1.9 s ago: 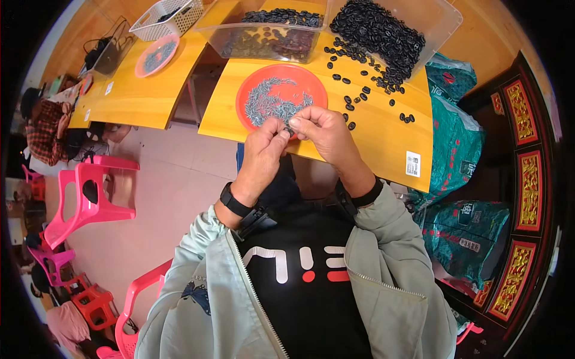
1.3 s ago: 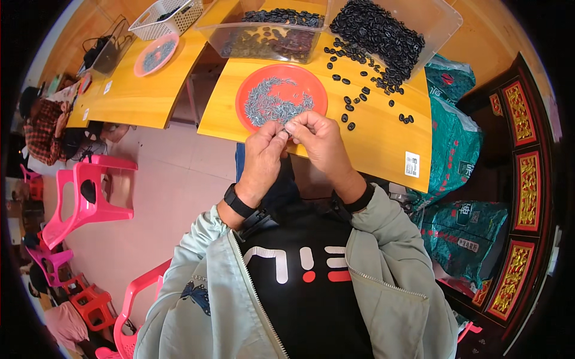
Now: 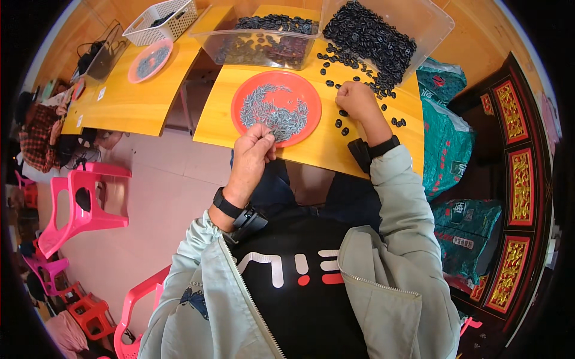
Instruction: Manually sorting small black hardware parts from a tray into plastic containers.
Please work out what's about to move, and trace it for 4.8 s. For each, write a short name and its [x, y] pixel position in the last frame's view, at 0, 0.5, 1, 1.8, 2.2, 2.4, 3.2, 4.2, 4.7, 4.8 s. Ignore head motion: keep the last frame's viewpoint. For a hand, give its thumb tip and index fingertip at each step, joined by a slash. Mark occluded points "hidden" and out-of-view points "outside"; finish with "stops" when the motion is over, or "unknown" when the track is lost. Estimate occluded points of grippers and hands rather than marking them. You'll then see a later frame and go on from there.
black oval plastic cap: [334, 107] [325, 111] [317, 117] [299, 130] [295, 133] [293, 134] [294, 134] [289, 138] stops
right hand: [337, 99]/[340, 96] [327, 116]/[320, 109] [321, 118]/[313, 114] [308, 129]/[302, 126] [305, 132]/[298, 129] [303, 133]/[296, 129] [302, 134]/[297, 129] [295, 142]/[291, 136] stops

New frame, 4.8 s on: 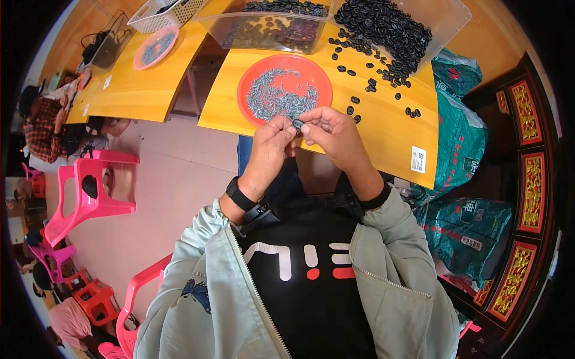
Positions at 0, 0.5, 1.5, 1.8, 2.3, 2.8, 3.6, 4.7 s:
black oval plastic shell: [296, 127] [300, 124] [296, 132] [294, 109] hidden hidden hidden hidden
black oval plastic cap: [297, 124] [301, 122] [297, 130] [295, 106] hidden hidden hidden hidden
left hand: [293, 129]/[293, 137] [293, 128]/[293, 135] [294, 135]/[292, 127] [286, 126]/[286, 120] [281, 126]/[279, 123] [281, 128]/[280, 128] [276, 128]/[275, 129] [274, 123]/[275, 128]
right hand: [305, 129]/[302, 120] [300, 134]/[302, 119] [301, 139]/[297, 127] [301, 109]/[295, 99] outside [349, 69]/[348, 66] [350, 69]/[353, 70] [336, 70]/[334, 70]

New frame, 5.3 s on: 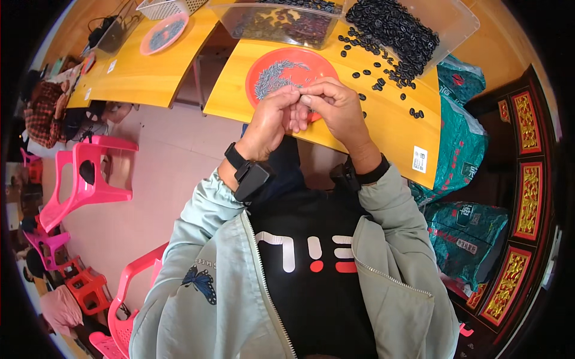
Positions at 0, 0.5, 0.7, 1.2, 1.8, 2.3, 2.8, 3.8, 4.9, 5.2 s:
black oval plastic shell: [299, 90] [298, 94] [286, 83] [282, 83] [294, 99] [304, 113] [309, 121] [283, 113] hidden hidden
left hand: [294, 91]/[302, 101] [294, 92]/[296, 98] [282, 81]/[282, 87] [273, 79]/[278, 86] [286, 107]/[287, 112] [293, 116]/[296, 123] [298, 125]/[302, 133] [300, 120]/[302, 128] [283, 111]/[279, 123] [281, 113]/[279, 121]
right hand: [308, 99]/[304, 95] [303, 106]/[300, 95] [280, 175]/[262, 154] [271, 168]/[252, 163] [309, 118]/[306, 105] [306, 121]/[301, 114] [311, 123]/[305, 118] [309, 115]/[311, 112] [316, 80]/[318, 78] [317, 77]/[318, 76]

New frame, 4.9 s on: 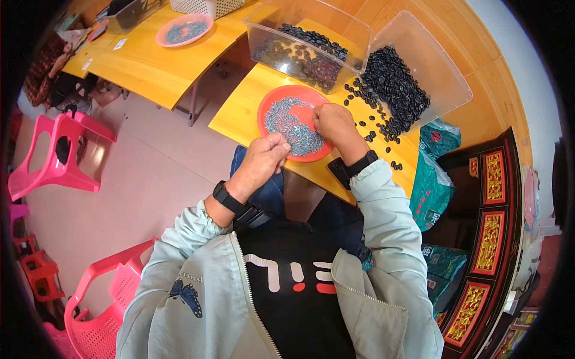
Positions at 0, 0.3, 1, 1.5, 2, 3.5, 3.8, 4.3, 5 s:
black oval plastic cap: [355, 145] [355, 145] [355, 145] [355, 145] [355, 145] [354, 142] [358, 140] [346, 139] [341, 145]
small silver metal pin: hidden hidden hidden [317, 133] [301, 150] hidden hidden hidden hidden
right hand: [317, 121]/[319, 120] [319, 119]/[319, 117] [312, 118]/[313, 117] [323, 134]/[318, 131] [307, 149]/[302, 149] [355, 146]/[353, 138] [355, 143]/[355, 136] [344, 147]/[338, 137] [343, 144]/[337, 144]

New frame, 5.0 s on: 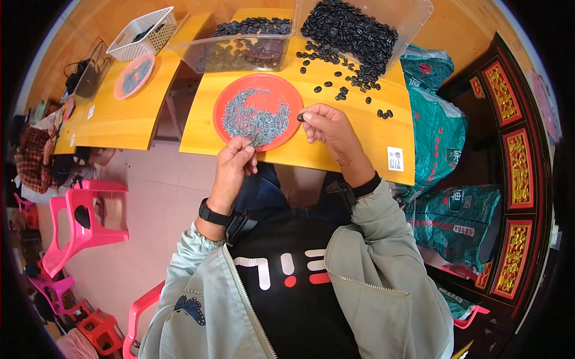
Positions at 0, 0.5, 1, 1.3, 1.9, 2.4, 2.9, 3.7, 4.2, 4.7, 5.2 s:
black oval plastic cap: [301, 118] [294, 121] [273, 128] [268, 134] [266, 132] [264, 133] [262, 135] [271, 140] stops
left hand: [250, 146]/[251, 153] [252, 147]/[254, 152] [267, 140]/[267, 146] [265, 140]/[265, 146] [264, 139]/[262, 146] [262, 141]/[262, 148] [261, 140]/[262, 147] [270, 150]/[265, 140] [271, 151]/[266, 140] [273, 152]/[267, 141] [273, 151]/[269, 144]
right hand: [307, 115]/[302, 117] [301, 120]/[295, 119] [284, 127]/[279, 123] [279, 131]/[277, 128] [277, 130]/[277, 129] [275, 135]/[271, 129] [271, 143]/[268, 133] [280, 148]/[271, 136] stops

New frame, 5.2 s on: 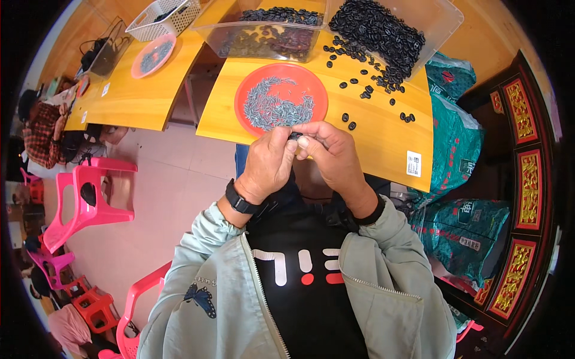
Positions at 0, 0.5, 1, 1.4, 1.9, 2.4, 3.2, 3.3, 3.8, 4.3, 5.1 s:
black oval plastic shell: [295, 136] [304, 12] hidden hidden hidden hidden hidden hidden hidden hidden hidden
black oval plastic cap: [296, 135] [304, 10] hidden hidden hidden hidden hidden hidden hidden hidden hidden
black oval plastic shell: [363, 95] [363, 95] [363, 95] [361, 95] [365, 96] [368, 98] [314, 108] [305, 116] [287, 133] [289, 137] [286, 139]
left hand: [295, 143]/[291, 134] [288, 136]/[284, 126] [283, 136]/[280, 133] [283, 139]/[280, 138] [283, 140]/[281, 138] [283, 140]/[282, 140] [282, 131]/[286, 136] [283, 129]/[288, 137] [284, 131]/[286, 137] [284, 135]/[283, 140] [282, 137]/[282, 141]
right hand: [304, 139]/[295, 131] [306, 21]/[304, 14] [353, 60]/[354, 61] [367, 96]/[365, 89] [366, 94]/[368, 94] [368, 86]/[372, 88] [319, 111]/[312, 104] [310, 119]/[304, 113] [301, 137]/[294, 131] [296, 134]/[294, 136] [296, 135]/[292, 139]

